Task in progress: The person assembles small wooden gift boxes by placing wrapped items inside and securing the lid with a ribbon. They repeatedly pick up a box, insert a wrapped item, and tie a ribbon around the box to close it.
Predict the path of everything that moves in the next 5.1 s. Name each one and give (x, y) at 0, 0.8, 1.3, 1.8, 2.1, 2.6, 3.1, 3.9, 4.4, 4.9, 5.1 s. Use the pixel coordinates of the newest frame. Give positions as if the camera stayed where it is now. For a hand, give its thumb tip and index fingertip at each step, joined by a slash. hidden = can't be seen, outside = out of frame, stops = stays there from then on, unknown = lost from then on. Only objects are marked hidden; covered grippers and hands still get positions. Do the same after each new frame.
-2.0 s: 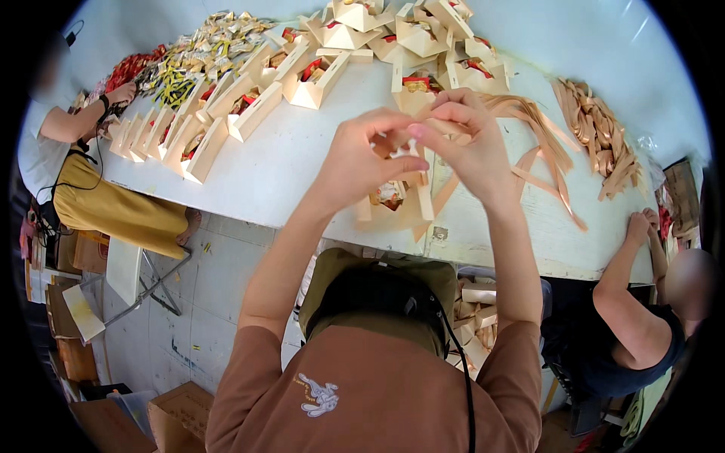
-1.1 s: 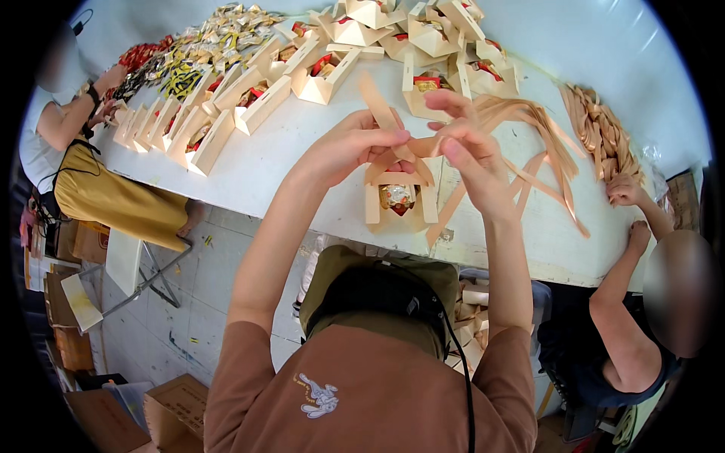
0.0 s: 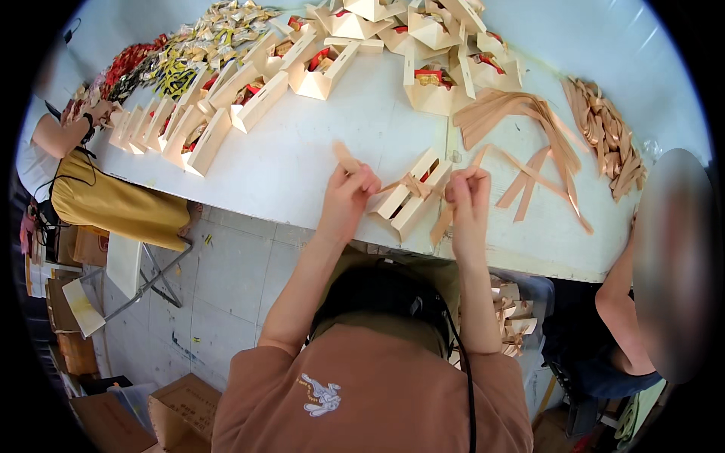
cream gift box with wrapped sweets: (410, 195) (415, 208) (408, 209) (411, 211) (411, 201) (405, 207) (402, 205) (408, 210) stops
peach satin ribbon: (408, 183) (412, 202) (415, 204) (414, 207) (411, 203) (411, 199) (408, 196) (427, 191) (418, 210) stops
left hand: (368, 172)/(360, 168) (404, 208)/(408, 173) (410, 217)/(423, 181) (402, 209)/(404, 193) (407, 205)/(412, 190) (379, 216)/(376, 212) (378, 221)/(377, 219) (414, 206)/(417, 191) (413, 204)/(395, 200) stops
right hand: (454, 182)/(458, 170) (388, 251)/(431, 180) (386, 257)/(418, 181) (428, 216)/(428, 200) (421, 202)/(421, 199) (438, 209)/(436, 197) (440, 190)/(438, 190) (447, 175)/(444, 172) (432, 220)/(430, 208) (423, 212)/(433, 207) (420, 217)/(427, 213)

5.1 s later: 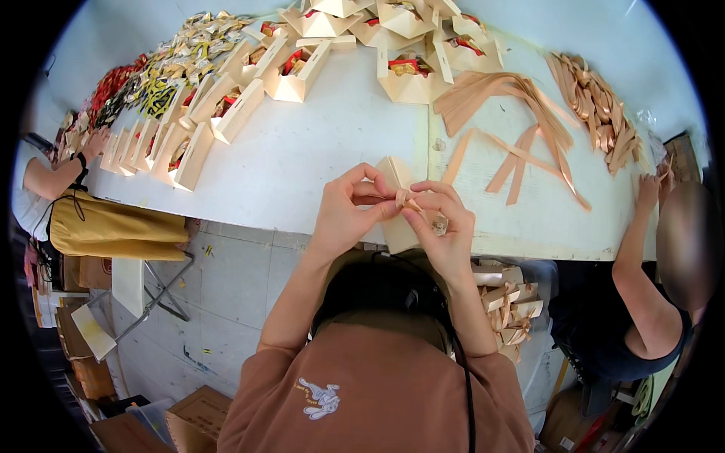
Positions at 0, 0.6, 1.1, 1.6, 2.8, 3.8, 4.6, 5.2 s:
cream gift box with wrapped sweets: (398, 206) (505, 309) hidden hidden hidden hidden hidden hidden
peach satin ribbon: (404, 199) (517, 307) hidden hidden hidden hidden hidden hidden
cream gift box with wrapped sweets: (412, 75) (412, 75) (399, 76) (348, 129) (358, 149) (359, 148) (354, 149) (372, 164)
peach satin ribbon: (472, 130) (472, 130) (472, 130) (461, 155) (438, 150) (450, 170) (443, 174) (390, 148)
left hand: (397, 203)/(378, 193) (463, 271)/(472, 233) (361, 81)/(363, 59) (400, 145)/(386, 107) (329, 138)/(318, 119) (376, 166)/(373, 159) (393, 166)/(387, 168) (272, 117)/(274, 125)
right hand: (405, 211)/(411, 205) (542, 308)/(548, 301) (428, 252)/(419, 222) (450, 173)/(438, 170) (388, 166)/(394, 146) (389, 166)/(387, 179) (399, 168)/(396, 178) (426, 146)/(438, 156)

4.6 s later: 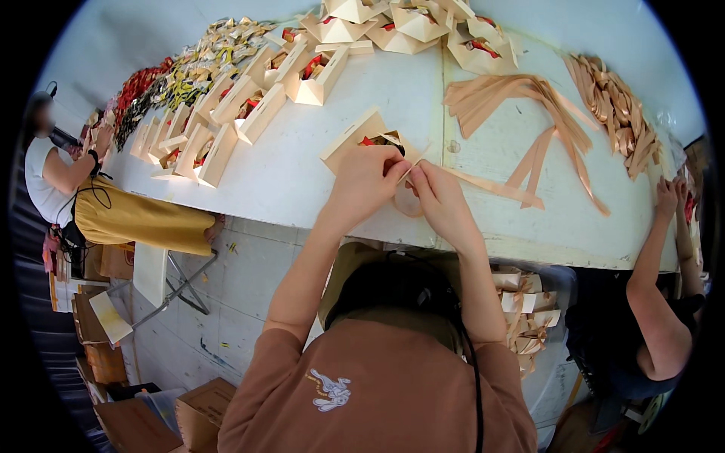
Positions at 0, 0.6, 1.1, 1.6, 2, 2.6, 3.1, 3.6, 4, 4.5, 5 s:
cream gift box with wrapped sweets: (369, 151) (387, 165) (385, 170) (394, 170) (398, 169) (398, 168) (401, 175) (392, 168) (388, 170) (396, 172) (399, 175)
peach satin ribbon: (451, 173) (402, 149) (441, 158) (452, 160) (452, 160) (395, 143) (398, 158) (389, 142) (380, 142) (383, 153) (394, 164)
left hand: (406, 167)/(401, 169) (291, 120)/(294, 127) (327, 133)/(330, 133) (359, 172)/(358, 146) (363, 170)/(357, 143) (303, 158)/(303, 147) (363, 155)/(362, 155) (389, 165)/(378, 143) (378, 166)/(377, 146) (392, 168)/(390, 151) (367, 167)/(377, 163)
right hand: (412, 169)/(410, 179) (440, 148)/(453, 158) (344, 130)/(357, 135) (363, 153)/(376, 156) (358, 151)/(371, 155) (444, 138)/(455, 120) (439, 153)/(438, 150) (410, 174)/(412, 141) (408, 170)/(410, 136) (398, 178)/(409, 139) (430, 164)/(422, 140)

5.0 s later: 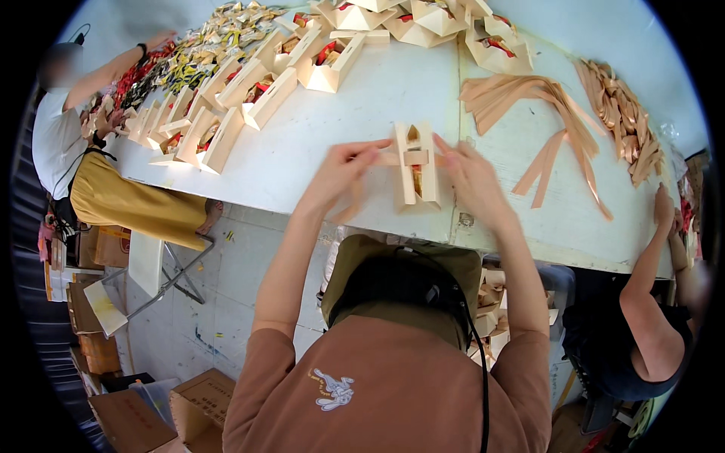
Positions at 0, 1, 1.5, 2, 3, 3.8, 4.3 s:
cream gift box with wrapped sweets: (416, 169) (396, 188) (393, 190) (413, 201) (417, 209) (421, 199) (409, 196)
peach satin ribbon: (415, 157) (403, 173) (397, 174) (441, 138) (446, 171) (414, 195) (401, 192)
left hand: (382, 158)/(391, 155) (326, 104)/(319, 132) (360, 124)/(362, 128) (446, 134)/(448, 131) (435, 184)/(427, 180) (404, 206)/(407, 162) (395, 201)/(397, 163)
right hand: (446, 159)/(438, 135) (494, 142)/(496, 141) (485, 126)/(490, 124) (470, 122)/(467, 129) (463, 136)/(445, 130) (408, 251)/(442, 168) (392, 246)/(422, 171)

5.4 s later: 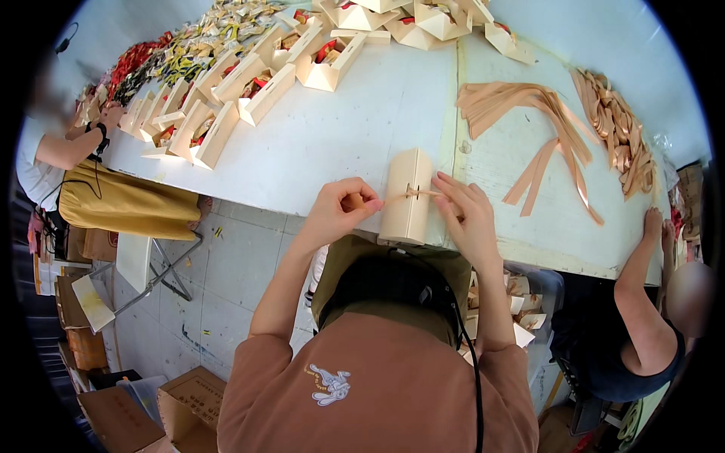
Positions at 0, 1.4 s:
cream gift box with wrapped sweets: (407, 198) (410, 176)
peach satin ribbon: (411, 193) (427, 161)
left hand: (375, 207)/(370, 208) (413, 171)/(422, 155)
right hand: (439, 200)/(438, 183) (452, 146)/(455, 146)

